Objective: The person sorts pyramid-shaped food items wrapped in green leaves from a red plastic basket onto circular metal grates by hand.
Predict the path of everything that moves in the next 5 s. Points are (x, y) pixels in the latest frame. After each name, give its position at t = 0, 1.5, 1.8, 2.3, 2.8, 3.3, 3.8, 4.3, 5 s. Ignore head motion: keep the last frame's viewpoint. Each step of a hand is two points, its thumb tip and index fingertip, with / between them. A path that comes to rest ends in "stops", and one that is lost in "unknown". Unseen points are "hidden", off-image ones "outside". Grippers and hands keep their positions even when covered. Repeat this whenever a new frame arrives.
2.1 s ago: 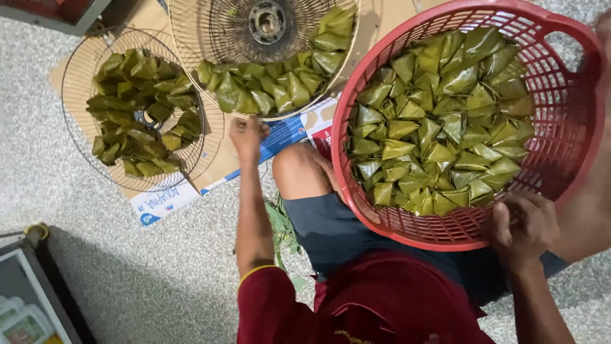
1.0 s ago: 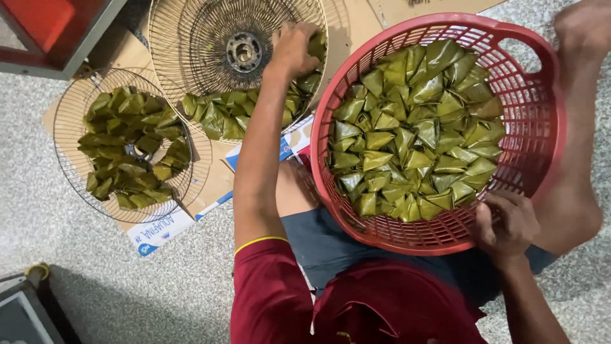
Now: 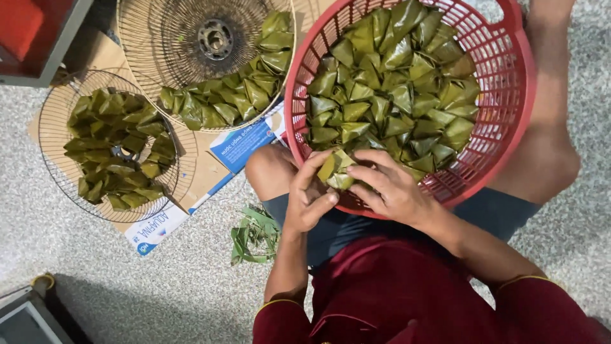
bunch of green leaf-wrapped pyramids: (337, 170) (400, 188) (418, 156) (379, 176) (365, 177) (369, 177) (372, 182) (364, 176) (364, 176)
left hand: (343, 196)/(334, 155) (393, 201)/(397, 193) (296, 180)/(292, 177) (288, 172)/(285, 168) (291, 172)/(287, 167) (282, 169)/(280, 164) (227, 122)/(217, 117) (152, 88)/(153, 80) (184, 102)/(165, 86)
right hand: (350, 185)/(346, 169) (402, 201)/(399, 190) (427, 165)/(425, 152) (382, 191)/(374, 190) (373, 195)/(360, 190) (373, 188)/(372, 169) (377, 194)/(374, 180) (397, 191)/(392, 159) (405, 183)/(404, 158)

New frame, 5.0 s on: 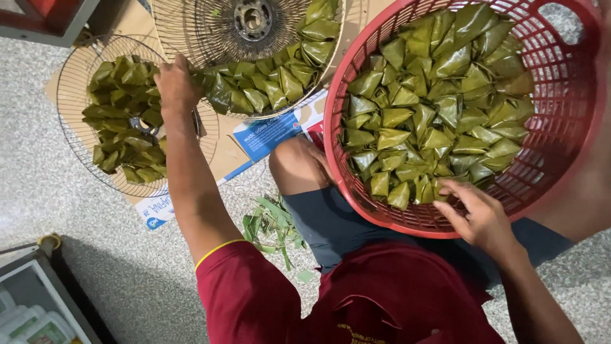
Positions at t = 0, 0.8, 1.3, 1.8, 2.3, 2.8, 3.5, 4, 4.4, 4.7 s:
bunch of green leaf-wrapped pyramids: (200, 81) (227, 98) (416, 176) (434, 166) (421, 158) (435, 190) (411, 188) (413, 192) (420, 197) (420, 197)
left hand: (205, 86)/(186, 67) (224, 104)/(230, 79) (365, 164)/(381, 144) (408, 166)/(402, 141) (398, 155)/(402, 128) (359, 169)/(371, 142) (297, 172)/(298, 153) (250, 83)/(243, 64) (284, 35)/(278, 27) (327, 28)/outside
right hand: (440, 206)/(443, 180) (431, 194)/(433, 168) (396, 180)/(399, 145) (411, 155)/(420, 138) (397, 174)/(404, 150) (444, 194)/(434, 188) (415, 202)/(412, 192) (442, 195)/(420, 186) (449, 196)/(454, 178) (457, 195)/(467, 182)

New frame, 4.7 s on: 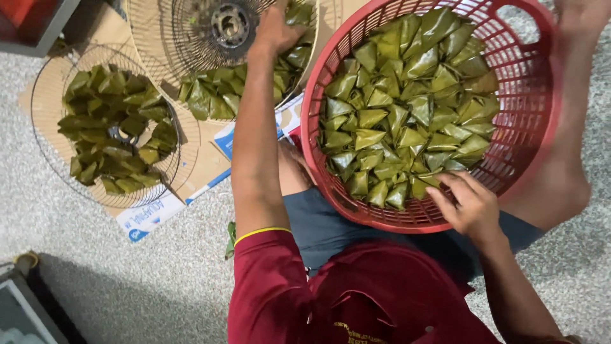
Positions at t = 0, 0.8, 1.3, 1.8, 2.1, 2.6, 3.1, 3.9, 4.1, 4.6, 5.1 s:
bunch of green leaf-wrapped pyramids: (298, 14) (280, 25) (346, 182) (357, 184) (359, 183) (388, 160) (387, 165) (369, 158) (369, 157) (387, 157) (387, 157)
left hand: (302, 32)/(292, 3) (279, 31)/outside (348, 187)/(339, 169) (348, 195)/(345, 189) (353, 186)/(346, 187) (320, 144)/(307, 129) (266, 161)/(258, 157) (238, 137)/(228, 135) (238, 92)/(225, 76) (304, 46)/(293, 20) (283, 48)/(272, 26)
right hand: (431, 189)/(440, 176) (430, 186)/(435, 173) (354, 180)/(346, 157) (357, 188)/(347, 170) (365, 191)/(360, 175) (398, 168)/(390, 154) (398, 176)/(387, 167) (369, 173)/(365, 167) (388, 174)/(364, 162) (394, 186)/(395, 165) (403, 172)/(405, 153)

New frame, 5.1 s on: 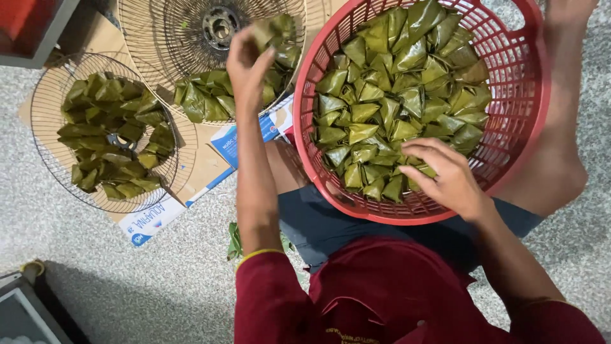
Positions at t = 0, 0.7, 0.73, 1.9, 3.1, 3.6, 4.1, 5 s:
bunch of green leaf-wrapped pyramids: (271, 36) (337, 151) (336, 151) (375, 161) (388, 165) (394, 166) hidden hidden
bunch of green leaf-wrapped pyramids: hidden (279, 32) (279, 32) (279, 32) (279, 32) (278, 20) (300, 109) (371, 162)
left hand: (275, 51)/(263, 30) (333, 160)/(323, 139) (334, 160)/(325, 142) (379, 167)/(373, 159) (258, 81)/(248, 65) (281, 34)/(276, 10) (303, 116)/(288, 97) (363, 174)/(355, 155)
right hand: (401, 170)/(402, 150) (347, 164)/(345, 149) (346, 165)/(344, 150) (387, 169)/(376, 154) (396, 173)/(387, 159) (394, 176)/(395, 158) (366, 158)/(365, 119) (378, 172)/(364, 144)

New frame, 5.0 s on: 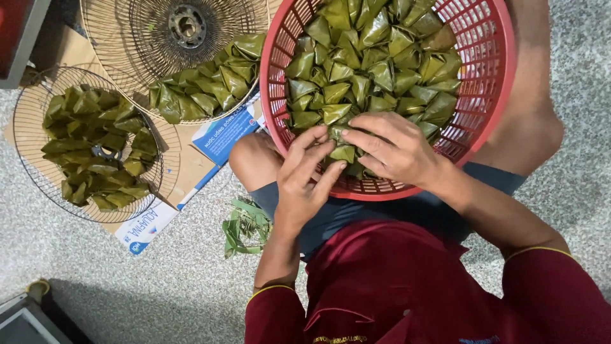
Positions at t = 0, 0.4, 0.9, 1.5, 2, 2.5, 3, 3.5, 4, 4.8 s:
bunch of green leaf-wrapped pyramids: (344, 145) (342, 145) (353, 138) (399, 158) (383, 161) (396, 165) (396, 165) hidden hidden hidden
bunch of green leaf-wrapped pyramids: (249, 46) (249, 46) (249, 46) (249, 46) (249, 46) (259, 42) (235, 54) (316, 137) (417, 128) (412, 146)
left hand: (345, 160)/(334, 141) (342, 160)/(334, 161) (349, 143)/(334, 133) (301, 142)/(290, 130) (206, 107)/(194, 104) (254, 61)/(265, 30) (251, 78)/(221, 38) (318, 165)/(303, 131) (350, 147)/(341, 125) (392, 167)/(387, 161)
right hand: (359, 157)/(343, 129) (356, 156)/(341, 141) (362, 151)/(350, 143) (414, 172)/(404, 172) (392, 171)/(396, 170) (405, 175)/(394, 160) (410, 149)/(403, 132) (329, 154)/(330, 119) (434, 136)/(412, 121) (443, 160)/(411, 155)

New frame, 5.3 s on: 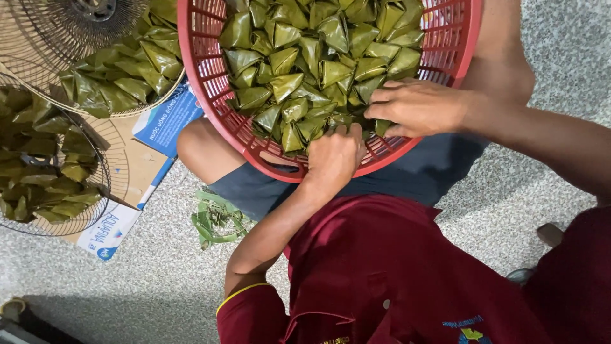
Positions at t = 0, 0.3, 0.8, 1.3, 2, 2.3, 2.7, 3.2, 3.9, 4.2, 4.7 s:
bunch of green leaf-wrapped pyramids: (164, 11) (164, 11) (164, 11) (164, 11) (164, 11) (164, 11) (170, 16) (91, 58) (348, 112) (399, 91) (388, 100)
left hand: (359, 144)/(351, 134) (359, 145)/(351, 134) (359, 146)/(353, 135) (362, 144)/(353, 131) (240, 106)/(245, 99) (179, 29)/outside (195, 30)/(179, 7) (169, 61)/(105, 30) (314, 160)/(283, 125) (307, 145)/(288, 124) (310, 144)/(295, 125)
right hand: (390, 132)/(369, 115) (382, 130)/(366, 112) (388, 128)/(366, 117) (380, 132)/(361, 107) (394, 138)/(378, 111) (395, 143)/(381, 109) (398, 135)/(390, 96) (366, 116)/(358, 82) (348, 120)/(333, 76) (414, 104)/(407, 74) (408, 95)/(394, 95)

